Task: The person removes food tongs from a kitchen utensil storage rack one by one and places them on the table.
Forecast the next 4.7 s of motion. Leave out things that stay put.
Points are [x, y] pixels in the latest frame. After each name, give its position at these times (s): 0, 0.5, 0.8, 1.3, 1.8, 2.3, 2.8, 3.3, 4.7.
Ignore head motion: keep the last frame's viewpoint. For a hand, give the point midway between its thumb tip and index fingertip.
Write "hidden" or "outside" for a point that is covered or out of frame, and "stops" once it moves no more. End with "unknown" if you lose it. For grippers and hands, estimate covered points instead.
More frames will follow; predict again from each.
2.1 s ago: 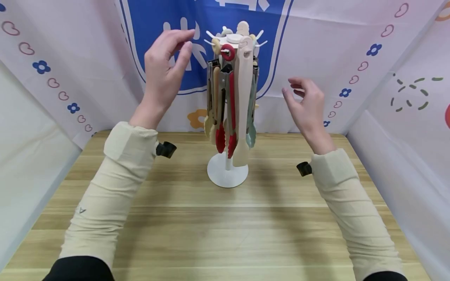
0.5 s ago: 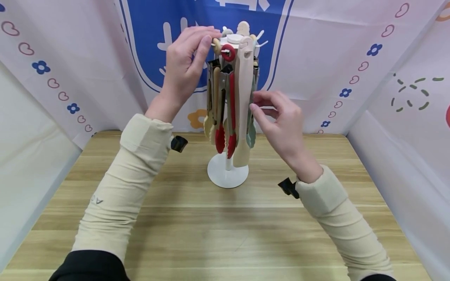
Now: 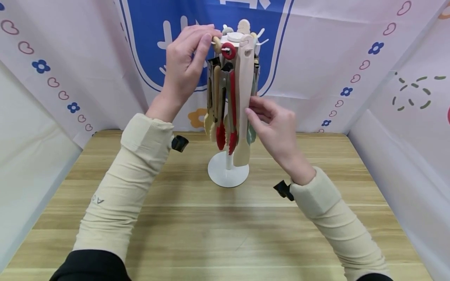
cream plastic tongs: [244, 100] [244, 100] [244, 100] [244, 101] [243, 102] [245, 102] [245, 104] [249, 102] [271, 98]
right hand: [240, 106] [238, 109] [238, 111] [235, 115] [235, 116] [237, 118] [239, 120] [246, 111] [261, 105]

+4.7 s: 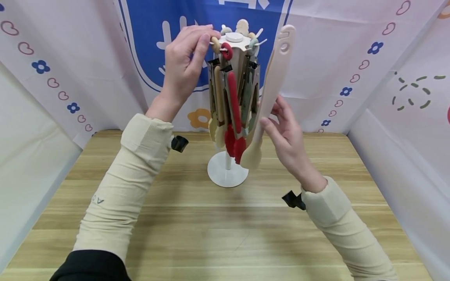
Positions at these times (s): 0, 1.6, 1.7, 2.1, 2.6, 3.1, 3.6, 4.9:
cream plastic tongs: [269, 98] [290, 125] [290, 128] [291, 136] [292, 147] [292, 157] [293, 164] [291, 171]
right hand: [260, 105] [285, 123] [285, 125] [286, 130] [286, 139] [286, 148] [286, 154] [281, 159]

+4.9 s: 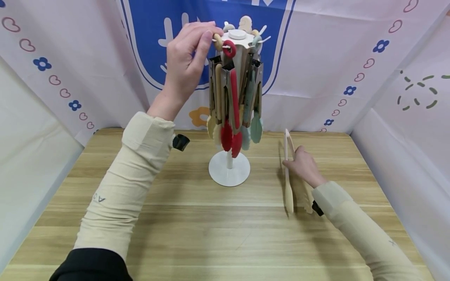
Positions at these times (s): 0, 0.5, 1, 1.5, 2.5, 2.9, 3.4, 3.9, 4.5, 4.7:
cream plastic tongs: [293, 171] [292, 172] [291, 174] [290, 174] [285, 175] stops
right hand: [283, 159] [282, 160] [280, 164] [279, 164] [268, 122] [268, 108] [264, 98] [252, 101] [245, 105] [246, 105]

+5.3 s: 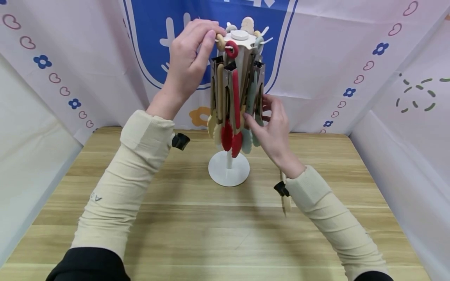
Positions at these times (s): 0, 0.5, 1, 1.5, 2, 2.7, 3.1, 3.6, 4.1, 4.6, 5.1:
mint green steel tongs: [255, 96] [257, 94] [265, 93] [276, 97] [294, 102] [312, 111] [320, 119] [325, 127] [326, 138] [324, 148] [323, 154]
right hand: [247, 105] [249, 103] [255, 101] [267, 105] [284, 108] [302, 115] [311, 122] [316, 130] [318, 138] [316, 145] [315, 150]

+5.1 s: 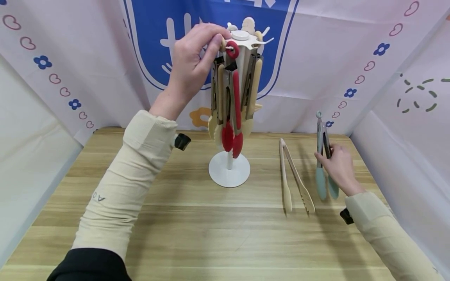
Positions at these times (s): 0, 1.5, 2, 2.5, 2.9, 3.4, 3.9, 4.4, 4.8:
mint green steel tongs: [323, 155] [314, 169] stops
right hand: [316, 150] [306, 168] [305, 171] [305, 172] [304, 171] [292, 150] [282, 130] [275, 120] [275, 113]

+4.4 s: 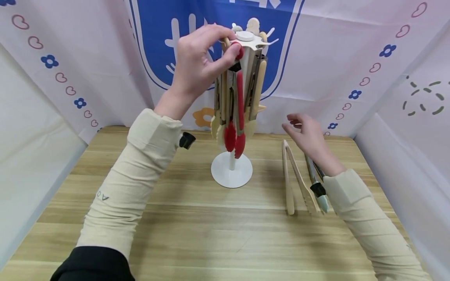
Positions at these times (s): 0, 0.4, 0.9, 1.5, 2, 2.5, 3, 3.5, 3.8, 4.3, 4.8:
pale yellow steel tongs: [257, 91] [257, 91] [257, 91] [257, 91] [257, 91] [260, 97] [264, 99] [269, 97] [272, 96] [283, 93] [296, 94]
left hand: [229, 45] [228, 44] [225, 45] [223, 44] [223, 45] [224, 44] [227, 35] [225, 45] stops
right hand: [279, 121] [279, 114] [274, 108] [263, 107] [253, 111] [251, 111] [255, 111] [258, 109] [262, 107] [270, 105] [284, 104]

